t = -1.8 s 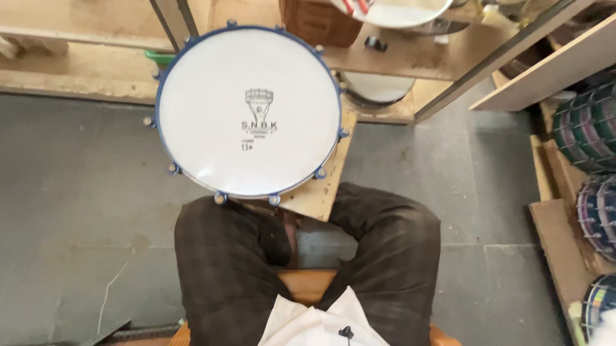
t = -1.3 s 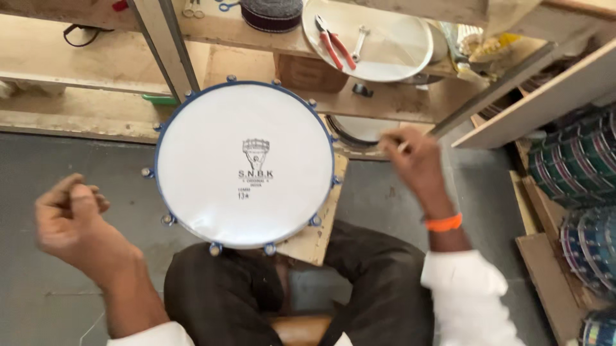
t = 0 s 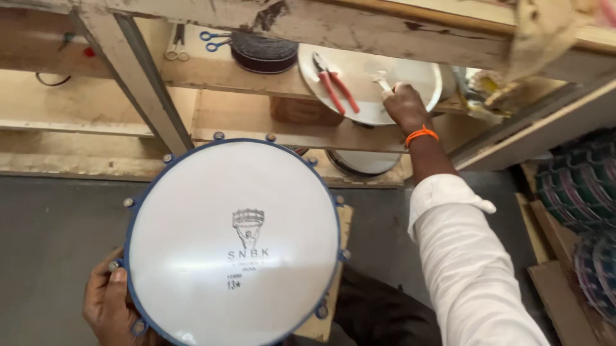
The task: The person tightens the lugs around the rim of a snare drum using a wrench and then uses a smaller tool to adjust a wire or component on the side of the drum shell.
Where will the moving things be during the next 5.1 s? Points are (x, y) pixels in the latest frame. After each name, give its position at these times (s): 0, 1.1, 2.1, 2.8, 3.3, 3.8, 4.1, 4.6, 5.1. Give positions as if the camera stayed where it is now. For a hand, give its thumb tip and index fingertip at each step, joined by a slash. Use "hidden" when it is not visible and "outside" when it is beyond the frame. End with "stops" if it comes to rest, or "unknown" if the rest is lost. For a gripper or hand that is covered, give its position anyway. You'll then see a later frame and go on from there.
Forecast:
blue-rimmed snare drum with white head: (233, 244) (214, 255) (217, 260) (216, 256) (219, 252) (209, 246) (222, 259) (212, 248) (215, 235)
silver open-ended wrench: (387, 88) outside outside outside outside outside outside outside outside
left hand: (122, 270)/(126, 254) (177, 282)/(137, 259) (171, 284)/(146, 258) (175, 282)/(149, 257) (179, 282)/(149, 255) (141, 253)/(119, 232) (171, 281)/(129, 269) (247, 316)/(239, 314) (255, 313)/(245, 312)
right hand: (385, 95)/(392, 98) outside outside/(348, 345) outside outside (305, 323)/(302, 334) outside outside (291, 339)/(284, 341)

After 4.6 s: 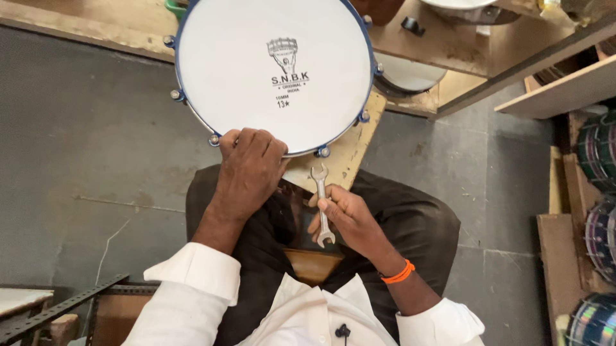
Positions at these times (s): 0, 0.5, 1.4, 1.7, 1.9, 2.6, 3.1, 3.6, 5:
silver open-ended wrench: (322, 205) (322, 190) (327, 191) (320, 187) (383, 164) (362, 164) (356, 191) (338, 185) (363, 184)
left hand: (286, 159)/(282, 149) (294, 157)/(288, 149) (291, 160)/(285, 150) (292, 160)/(285, 150) (291, 162)/(284, 152) (294, 163)/(286, 152) (295, 159)/(287, 153) (296, 159)/(288, 153) (304, 157)/(297, 155)
right hand: (323, 199)/(314, 204) (322, 184)/(313, 190) (325, 185)/(321, 193) (320, 180)/(312, 188) (377, 167)/(369, 178) (358, 162)/(356, 174) (351, 179)/(341, 188) (337, 168)/(330, 178) (360, 167)/(351, 174)

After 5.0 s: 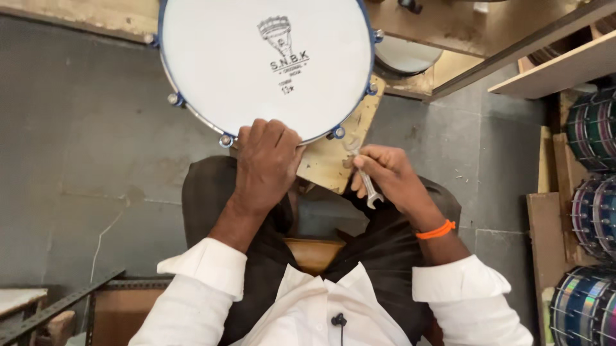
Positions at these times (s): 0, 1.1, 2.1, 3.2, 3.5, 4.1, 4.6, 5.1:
blue-rimmed snare drum with white head: (267, 46) (271, 48) (267, 46) (266, 44) (259, 47) (256, 53) (265, 57) (265, 56)
silver open-ended wrench: (363, 173) (368, 176) (356, 160) (341, 107) (336, 91) (380, 133) (363, 130) (362, 133)
left hand: (304, 148)/(297, 145) (292, 149)/(284, 139) (302, 148)/(291, 144) (284, 162)/(283, 135) (279, 153)/(270, 140) (323, 154)/(313, 130) (328, 139)/(327, 130) (335, 144)/(327, 131)
right hand: (359, 155)/(351, 164) (368, 167)/(356, 163) (351, 151)/(345, 163) (275, 166)/(290, 140) (321, 54)/(338, 48) (377, 152)/(381, 127) (357, 142)/(353, 128) (361, 140)/(351, 132)

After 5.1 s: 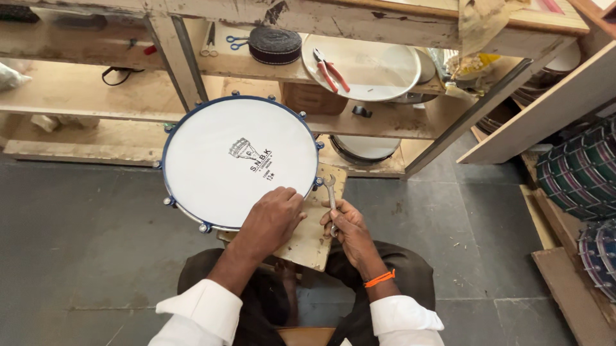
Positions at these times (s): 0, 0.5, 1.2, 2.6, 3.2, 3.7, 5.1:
silver open-ended wrench: (332, 205) (342, 211) (331, 224) (330, 237) (332, 223) (332, 222) (329, 226)
left hand: (303, 216)/(295, 207) (287, 238)/(277, 210) (271, 229)/(259, 222) (268, 225)/(256, 221) (271, 230)/(260, 226) stops
right hand: (332, 211)/(324, 206) (345, 209)/(341, 213) (331, 219)/(330, 228) (327, 225)/(318, 234) (329, 219)/(327, 231) (330, 219)/(326, 229) (324, 220)/(323, 231)

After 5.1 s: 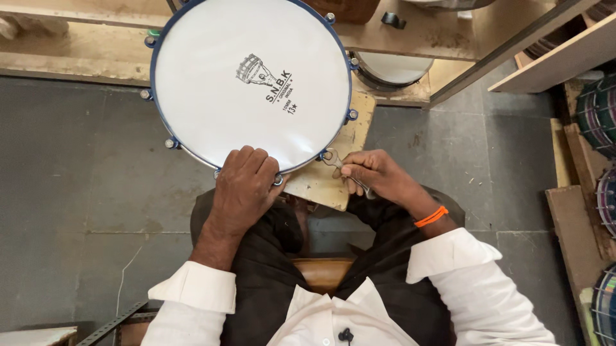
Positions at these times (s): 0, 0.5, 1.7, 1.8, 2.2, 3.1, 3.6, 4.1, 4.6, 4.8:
silver open-ended wrench: (348, 174) (305, 184) (308, 189) (314, 202) (345, 152) (324, 146) (323, 142) (354, 125) (371, 170) (368, 163)
left hand: (283, 179)/(271, 174) (282, 180)/(274, 173) (284, 177)/(273, 174) (285, 176)/(273, 172) (287, 176)/(278, 167) (282, 167)/(281, 168) (287, 171)/(281, 165) (286, 169)/(278, 161) (290, 172)/(281, 166) (291, 172)/(281, 166)
right hand: (343, 168)/(340, 179) (314, 172)/(302, 182) (314, 175)/(305, 183) (319, 187)/(310, 192) (338, 157)/(340, 143) (322, 150)/(331, 144) (337, 142)/(338, 137) (358, 143)/(351, 124) (368, 168)/(362, 165) (363, 159)/(359, 159)

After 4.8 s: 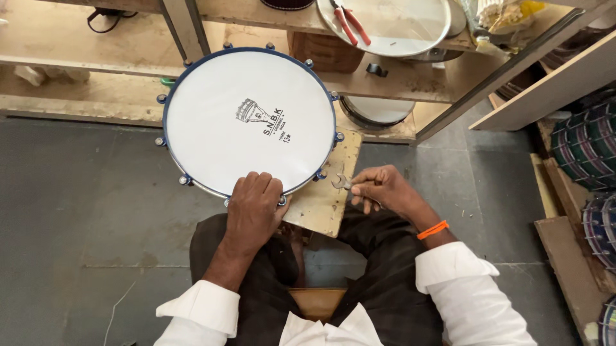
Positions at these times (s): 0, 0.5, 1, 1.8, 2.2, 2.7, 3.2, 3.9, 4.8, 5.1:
silver open-ended wrench: (358, 190) (348, 176) (349, 166) (340, 188) (318, 198) (306, 228) (349, 179) (333, 199) (592, 246) hidden
left hand: (287, 200)/(277, 194) (288, 199)/(278, 192) (289, 200)/(279, 194) (289, 194)/(281, 190) (281, 201)/(277, 187) (282, 196)/(280, 184) (329, 177)/(323, 163) stops
right hand: (353, 187)/(349, 188) (348, 178)/(344, 178) (345, 171)/(342, 171) (335, 201)/(334, 183) (327, 224)/(315, 214) (310, 235)/(310, 219) (366, 172)/(363, 176) (343, 203)/(344, 200) (491, 201)/(446, 230) (455, 217)/(421, 234)

